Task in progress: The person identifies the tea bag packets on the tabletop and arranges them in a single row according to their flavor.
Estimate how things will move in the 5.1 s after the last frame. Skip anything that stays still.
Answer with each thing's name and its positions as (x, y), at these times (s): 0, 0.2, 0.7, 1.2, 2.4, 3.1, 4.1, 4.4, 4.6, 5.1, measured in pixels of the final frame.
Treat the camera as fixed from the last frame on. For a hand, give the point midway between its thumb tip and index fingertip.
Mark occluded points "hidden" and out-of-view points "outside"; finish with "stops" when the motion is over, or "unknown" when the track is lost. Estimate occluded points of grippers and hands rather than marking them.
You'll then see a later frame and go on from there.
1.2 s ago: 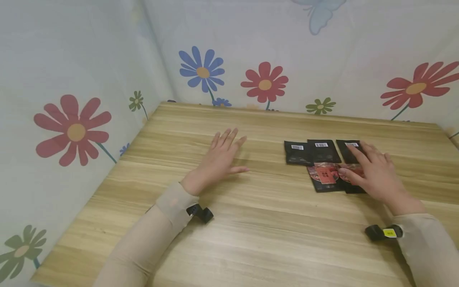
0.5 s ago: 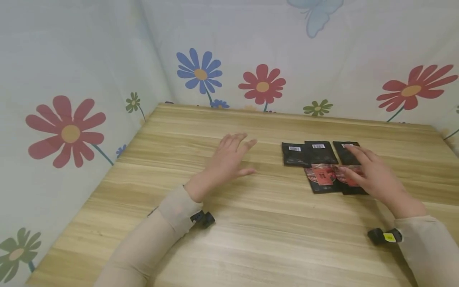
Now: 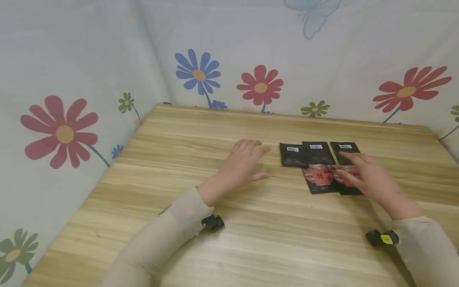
left hand: (264, 161) (268, 163) (281, 168) (293, 171) (308, 183) (306, 186) (309, 186) (309, 188) (309, 188) (305, 189)
right hand: (332, 162) (331, 164) (331, 167) (333, 171) (330, 175) stops

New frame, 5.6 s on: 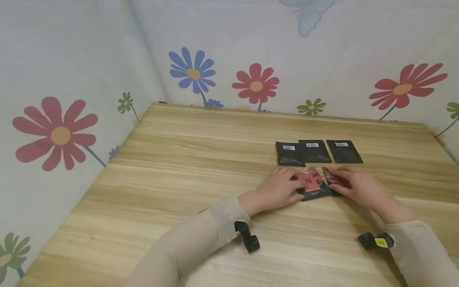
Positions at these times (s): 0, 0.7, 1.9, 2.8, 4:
red and black tea packet: (312, 183) (298, 187) (275, 188) (254, 187) (238, 187)
red and black tea packet: (341, 181) (335, 183) (323, 185) (305, 186) (279, 187)
left hand: (299, 190) (286, 194) (263, 194) (242, 190) (227, 188)
right hand: (324, 178) (319, 178) (307, 181) (289, 183) (264, 184)

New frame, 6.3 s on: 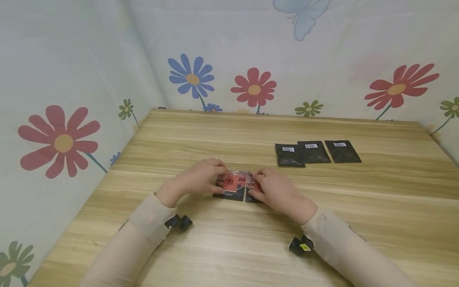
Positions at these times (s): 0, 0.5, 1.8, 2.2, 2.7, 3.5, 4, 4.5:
black tea packet with barcode: (290, 155) (290, 155) (288, 158) (288, 158) (289, 159) (291, 166) (291, 171) (291, 176)
left hand: (224, 183) (230, 187) stops
right hand: (247, 183) (250, 181) (282, 157) (281, 159) (282, 161) (284, 168) (284, 172) (284, 179)

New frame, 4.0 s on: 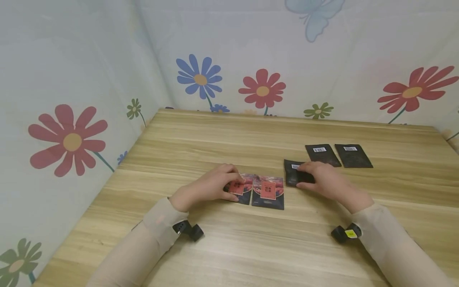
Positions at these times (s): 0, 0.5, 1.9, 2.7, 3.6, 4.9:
black tea packet with barcode: (299, 174) (299, 179) (298, 194) stops
right hand: (291, 175) (291, 182) (289, 196) (290, 189) (306, 159) (308, 156)

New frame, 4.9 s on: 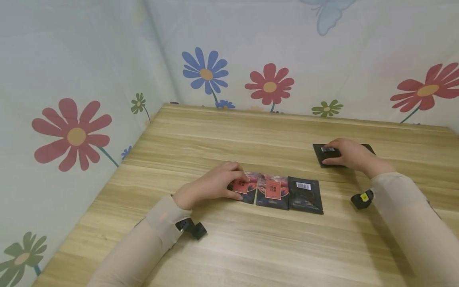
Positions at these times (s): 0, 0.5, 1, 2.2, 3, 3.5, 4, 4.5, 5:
black tea packet with barcode: (330, 155) (330, 159) (331, 163) (331, 173) (334, 183) (335, 190) (337, 191) (340, 197) (339, 200)
right hand: (316, 155) (316, 159) (316, 162) (317, 172) (319, 181) (320, 188) (322, 190) (325, 195) (327, 189)

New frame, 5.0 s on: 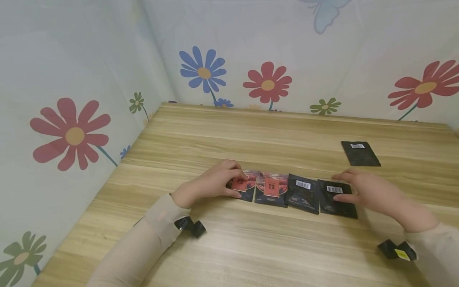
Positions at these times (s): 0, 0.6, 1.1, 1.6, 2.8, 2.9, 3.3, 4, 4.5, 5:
black tea packet with barcode: (361, 154) (361, 154) (361, 154) (362, 154) (363, 160) (364, 161) (366, 166) (368, 176) (370, 183) (371, 192)
right hand: (325, 187) (336, 167) (348, 154) (347, 154) (352, 161) (352, 162) (353, 168) (355, 176) (357, 184) (358, 191)

